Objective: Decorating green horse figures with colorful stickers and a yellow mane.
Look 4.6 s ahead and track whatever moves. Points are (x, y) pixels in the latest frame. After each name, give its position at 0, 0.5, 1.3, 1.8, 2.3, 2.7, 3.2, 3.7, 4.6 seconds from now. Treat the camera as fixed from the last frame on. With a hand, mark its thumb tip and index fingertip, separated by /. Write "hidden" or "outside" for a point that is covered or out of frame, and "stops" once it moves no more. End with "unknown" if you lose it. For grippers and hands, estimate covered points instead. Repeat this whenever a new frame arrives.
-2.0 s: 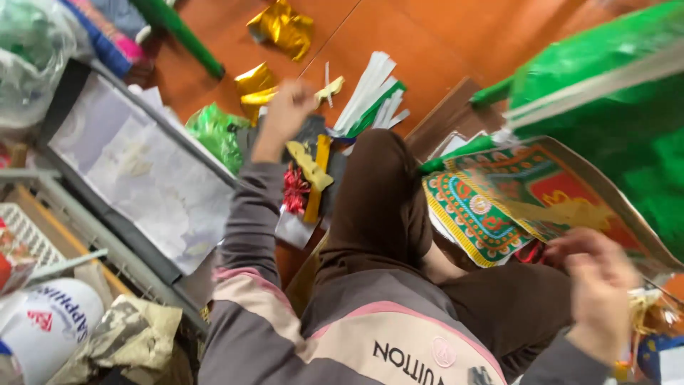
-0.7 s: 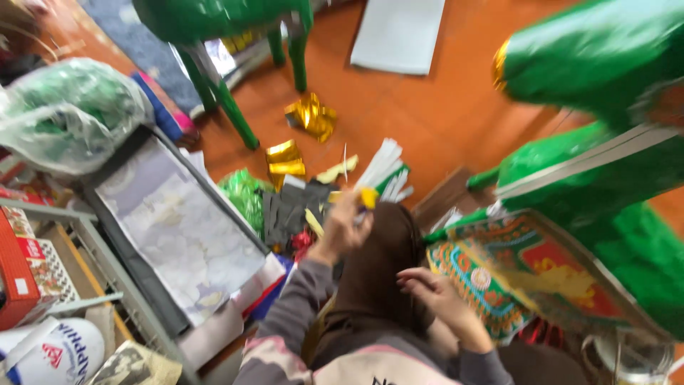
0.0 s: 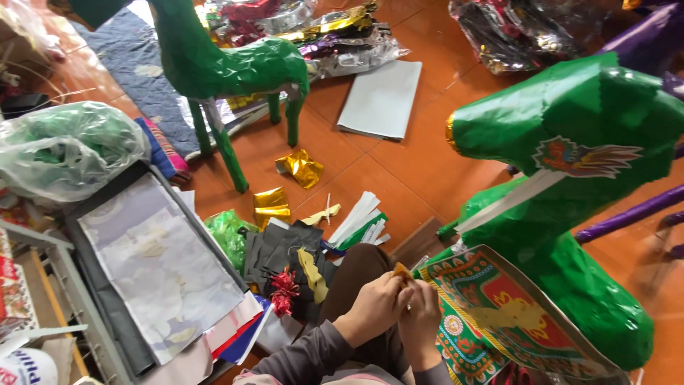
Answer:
yellow fringed paper mane: (403, 274) (413, 294) (409, 302) (409, 288) (430, 357) (458, 346) (454, 345) (437, 327) (424, 318)
yellow fringed paper mane: hidden hidden hidden (387, 261) (250, 305) hidden hidden hidden (286, 313)
left hand: (410, 289)/(404, 287) (408, 294)/(412, 272) (406, 292)/(409, 282) (383, 272)/(388, 273) (272, 279)/(273, 267) (427, 355)/(443, 323) (418, 347)/(413, 353) (408, 344)/(415, 341) (416, 336)/(416, 330)
right hand: (405, 290)/(407, 280) (419, 290)/(420, 286) (413, 297)/(413, 297) (410, 303)/(411, 297) (452, 352)/(458, 345) (448, 337)/(453, 337) outside outside outside

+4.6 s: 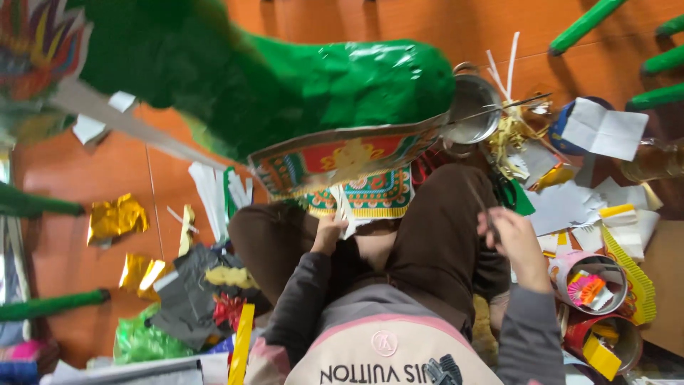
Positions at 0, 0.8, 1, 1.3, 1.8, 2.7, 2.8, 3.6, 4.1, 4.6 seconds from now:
thin glue applicator stick: (481, 205) hidden hidden hidden hidden (367, 227) (365, 225) (368, 252) (402, 235) (441, 216)
right hand: (490, 217)/(476, 215) (391, 221)/(384, 211) (388, 212)/(385, 204) (380, 188)/(384, 191) (395, 234)/(388, 222) (396, 242)/(390, 233) (393, 240)/(387, 232) (397, 264)/(391, 261) (462, 174)/(461, 160) (445, 231)/(438, 221)

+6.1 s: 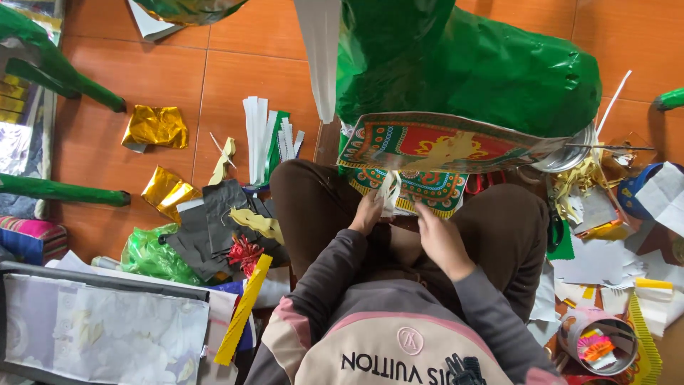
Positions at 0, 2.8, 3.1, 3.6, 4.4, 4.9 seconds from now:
green paper horse with saddle sticker: (438, 80) (438, 80) (438, 80) (438, 80) outside outside
yellow fringed paper mane: (389, 192) (409, 214) (381, 245) (294, 232) (253, 243) (350, 202)
left hand: (393, 202)/(389, 197) (407, 214)/(402, 223) (376, 241)/(375, 250) (285, 250)/(290, 245) (251, 229)/(254, 217) (361, 162)/(361, 153)
right hand: (421, 221)/(414, 203) (434, 208)/(459, 145) (384, 202)/(403, 147) (304, 156)/(305, 107) (306, 107)/(301, 64) (411, 143)/(420, 100)

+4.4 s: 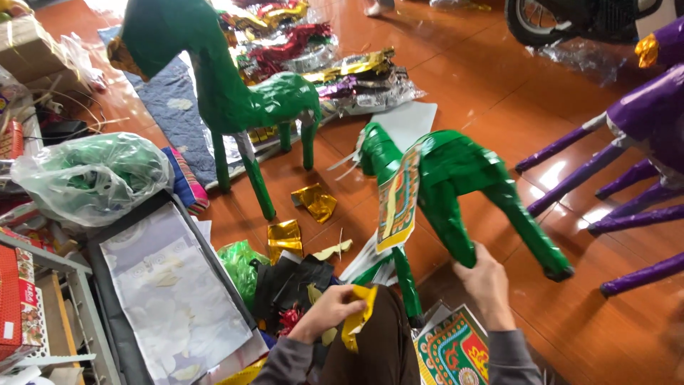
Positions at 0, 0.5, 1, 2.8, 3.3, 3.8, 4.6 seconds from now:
green paper horse with saddle sticker: (433, 171) (512, 212) (584, 282) (578, 318) stops
yellow fringed paper mane: (358, 315) (426, 353) hidden (457, 375) (505, 378) (506, 377) (580, 339)
left hand: (368, 305)/(371, 300) (455, 330)/(458, 324) (450, 320)/(453, 313) outside/(466, 369) (439, 382)/(451, 370) (429, 351)/(440, 336) (475, 297)/(489, 277)
right hand: (456, 266)/(468, 243) (531, 340)/(550, 319) outside unknown

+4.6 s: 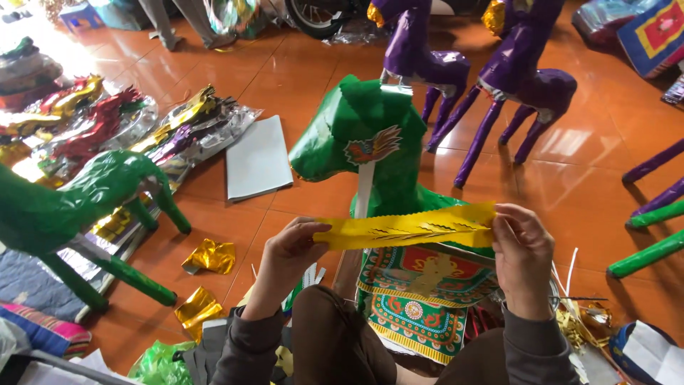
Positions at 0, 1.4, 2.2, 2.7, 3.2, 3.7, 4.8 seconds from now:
yellow fringed paper mane: (406, 228) (447, 88) (443, 93) (419, 108) (405, 107) (400, 97) (403, 105)
left hand: (328, 247)/(329, 226) (362, 78)/(362, 72) (361, 82)/(362, 82) (359, 84)/(360, 83) (354, 84)/(357, 80) (358, 80)/(356, 82) (353, 91)/(350, 98)
right hand: (498, 219)/(501, 212) (534, 92)/(519, 81) (517, 99)/(517, 88) (478, 150)/(477, 141) (429, 176)/(429, 165) (415, 176)/(417, 177) (422, 183)/(429, 163)

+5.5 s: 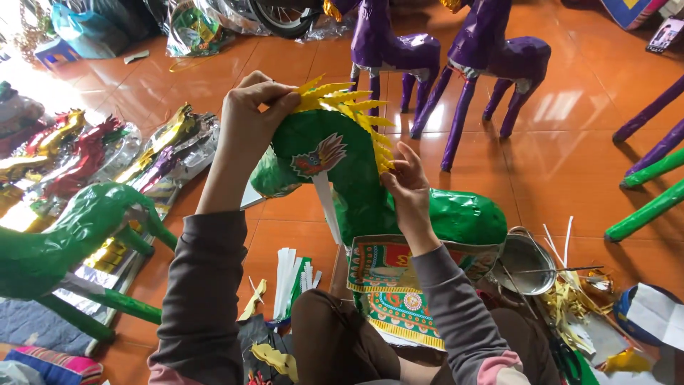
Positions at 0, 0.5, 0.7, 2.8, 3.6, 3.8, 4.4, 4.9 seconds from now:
green paper horse with saddle sticker: (390, 219) (390, 219) (390, 219) (433, 178) (420, 158) (408, 164) (449, 216) (446, 245)
yellow fringed paper mane: (358, 110) (356, 106) (357, 106) hidden hidden hidden (475, 146) (475, 146)
left hand: (297, 97)/(299, 91) (301, 105)/(297, 94) (301, 101)/(298, 92) (375, 314)/(373, 302) (400, 312)/(413, 301) (360, 298)/(361, 290) (347, 286)/(328, 263) (347, 288)/(343, 273)
right hand: (384, 174)/(399, 145) (384, 174)/(396, 151) (384, 175)/(393, 156) (370, 320)/(373, 327) (364, 214)/(377, 202) (356, 223)/(364, 207) (444, 253)/(450, 239) (444, 265)/(454, 248)

